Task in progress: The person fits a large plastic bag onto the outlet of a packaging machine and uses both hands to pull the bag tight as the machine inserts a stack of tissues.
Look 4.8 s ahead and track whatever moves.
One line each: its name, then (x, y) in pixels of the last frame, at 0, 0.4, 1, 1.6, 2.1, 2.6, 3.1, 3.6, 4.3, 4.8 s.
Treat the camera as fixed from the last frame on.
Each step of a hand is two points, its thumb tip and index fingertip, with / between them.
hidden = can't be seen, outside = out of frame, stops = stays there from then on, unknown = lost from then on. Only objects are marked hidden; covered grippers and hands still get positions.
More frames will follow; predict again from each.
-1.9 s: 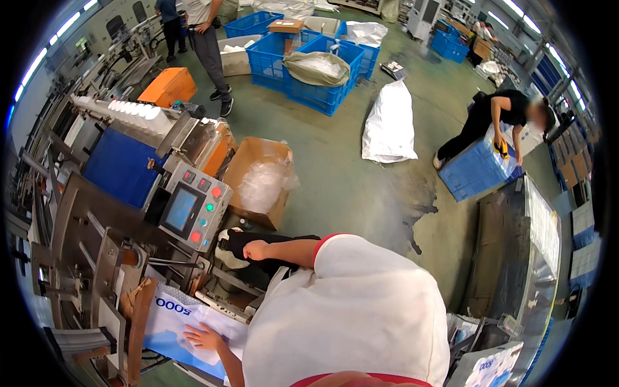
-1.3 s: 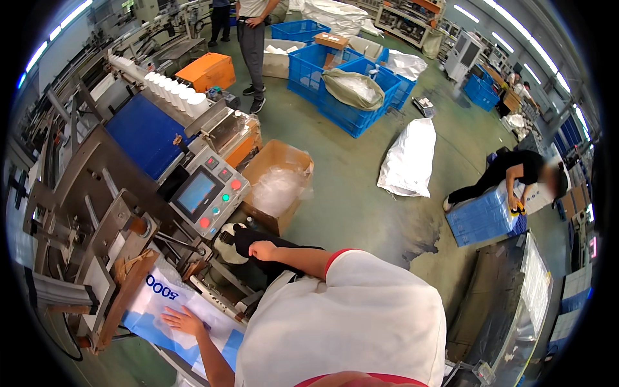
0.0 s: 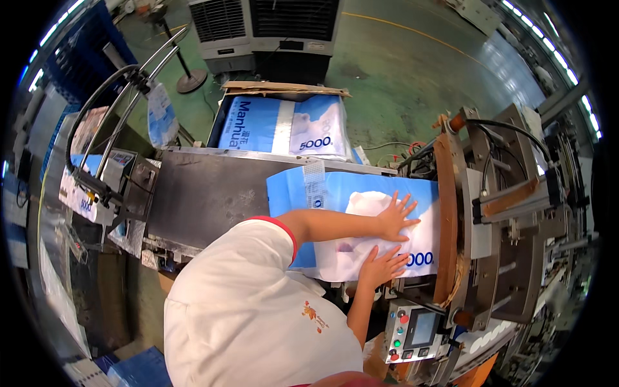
blue and white printed plastic bag: (353, 223) (350, 221) (347, 215) (355, 213) (334, 202) (312, 214) (321, 218) (342, 223) (361, 217) (341, 220)
right hand: (377, 248)/(401, 247) (381, 249)/(406, 248) (376, 249)/(403, 247) (371, 243)/(402, 242) (370, 241)/(403, 238) (413, 259)/(415, 249) (382, 265)/(369, 268) (373, 261)/(363, 270) (401, 265)/(391, 270) (387, 297)/(379, 294)

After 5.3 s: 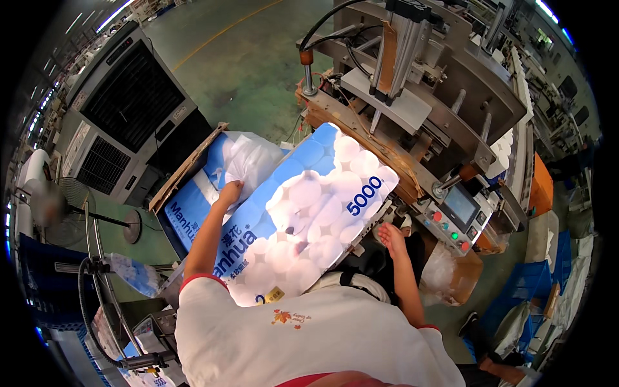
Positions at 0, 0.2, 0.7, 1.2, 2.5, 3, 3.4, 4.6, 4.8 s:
blue and white printed plastic bag: (221, 184) (224, 179) (307, 204) (336, 215) (284, 231) hidden hidden (276, 240) (282, 238)
left hand: (242, 181)/(240, 186) (229, 179)/(231, 183) (374, 238)/(374, 228) (325, 194)/(324, 177) (274, 241)/(253, 223) unknown
right hand: (387, 222)/(382, 224) (378, 217)/(371, 219) (418, 238)/(415, 238) (414, 269)/(411, 269) (383, 216)/(392, 202) (394, 186)/(394, 185) (385, 173)/(385, 167) (420, 243)/(422, 242) (379, 206)/(384, 196)

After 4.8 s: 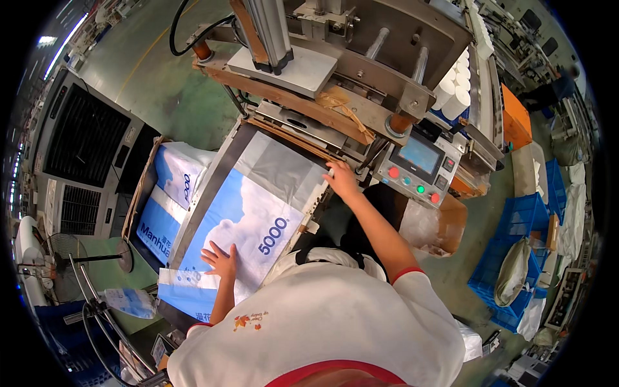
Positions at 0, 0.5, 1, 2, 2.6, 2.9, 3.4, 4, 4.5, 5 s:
blue and white printed plastic bag: (240, 230) (243, 219) (253, 197) (261, 178) (271, 180) (271, 178) (268, 176) (265, 179) hidden hidden
left hand: (234, 246)/(210, 242) (273, 174)/(275, 156) (249, 116)/(239, 119) (275, 93)/(269, 94) (278, 91)/(272, 91) (272, 92)/(268, 92) (298, 175)/(291, 154) (298, 173)/(292, 152) unknown
right hand: (325, 176)/(328, 164) (302, 164)/(292, 159) (340, 164)/(338, 167) (358, 124)/(360, 120) (348, 120)/(352, 118) (348, 123)/(352, 121) (345, 184)/(352, 173) (375, 224)/(382, 218) stops

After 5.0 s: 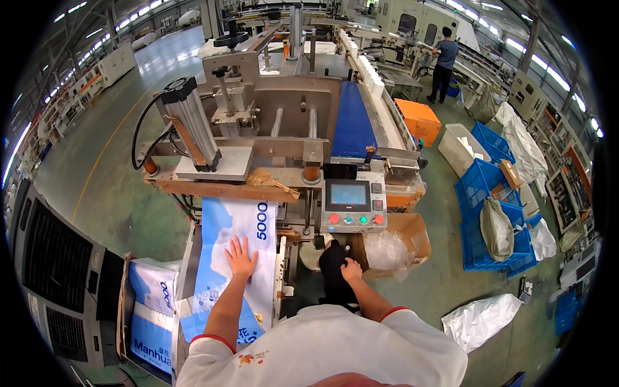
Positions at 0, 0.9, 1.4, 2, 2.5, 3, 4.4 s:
blue and white printed plastic bag: hidden hidden (232, 268) (233, 266) (233, 264) (230, 266) (221, 275)
right hand: (342, 265)/(346, 258) (344, 265)/(348, 259) (345, 265)/(348, 259) (345, 265)/(349, 259) (346, 266)/(350, 260) (327, 261)/(334, 250) (246, 262)/(251, 236)

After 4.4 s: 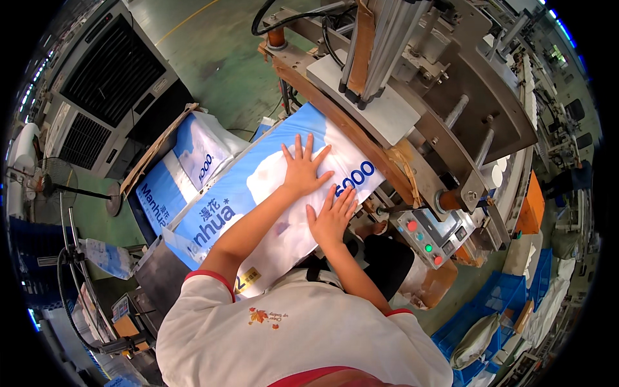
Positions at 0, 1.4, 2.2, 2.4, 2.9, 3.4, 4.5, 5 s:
blue and white printed plastic bag: (276, 198) (240, 186) (204, 304) (219, 287) (260, 220) (296, 201) (200, 357) (200, 357)
blue and white printed plastic bag: (179, 174) (179, 174) (179, 174) (179, 174) (179, 174) (179, 174) (186, 166) (226, 185)
left hand: (331, 173)/(329, 147) (323, 175)/(313, 148) (308, 182)/(293, 158) (310, 198)/(295, 172) (309, 202)/(293, 176) (331, 184)/(315, 156) (230, 152)/(224, 151) (254, 224)/(257, 212)
right hand: (310, 206)/(336, 186) (301, 200)/(329, 174) (349, 208)/(342, 219) (329, 210)/(328, 220) (324, 215)/(326, 226) (348, 194)/(349, 208) (373, 226)/(364, 228) (354, 224)/(327, 223)

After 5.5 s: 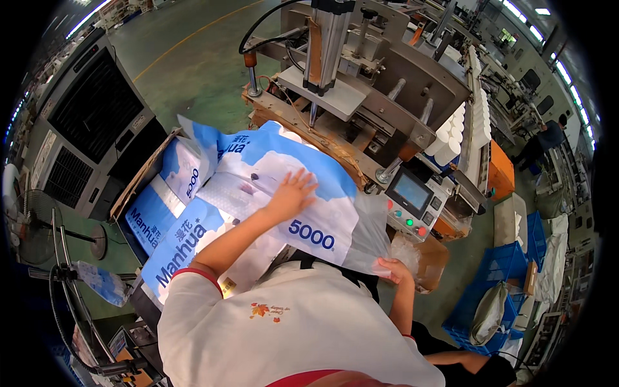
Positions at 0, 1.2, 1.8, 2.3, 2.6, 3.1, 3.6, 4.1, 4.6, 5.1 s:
blue and white printed plastic bag: (280, 189) (272, 195) (230, 226) (235, 222) (229, 223) (233, 229) (237, 236) (253, 214) (273, 192) (279, 188)
clear plastic offcut strip: hidden (310, 146) (310, 146) (347, 186) (413, 268) hidden hidden hidden hidden hidden
left hand: (312, 202)/(315, 185) (247, 178)/(238, 162) (222, 248)/(199, 234) (223, 243)/(199, 231) (226, 239)/(202, 228) unknown
right hand: (379, 258)/(375, 260) (357, 236)/(359, 238) (333, 179)/(334, 167) (367, 222)/(366, 221) (435, 262)/(433, 263) (353, 213)/(359, 215) (325, 193)/(325, 191) (327, 188)/(324, 189) (363, 169)/(357, 168) (372, 170)/(364, 167)

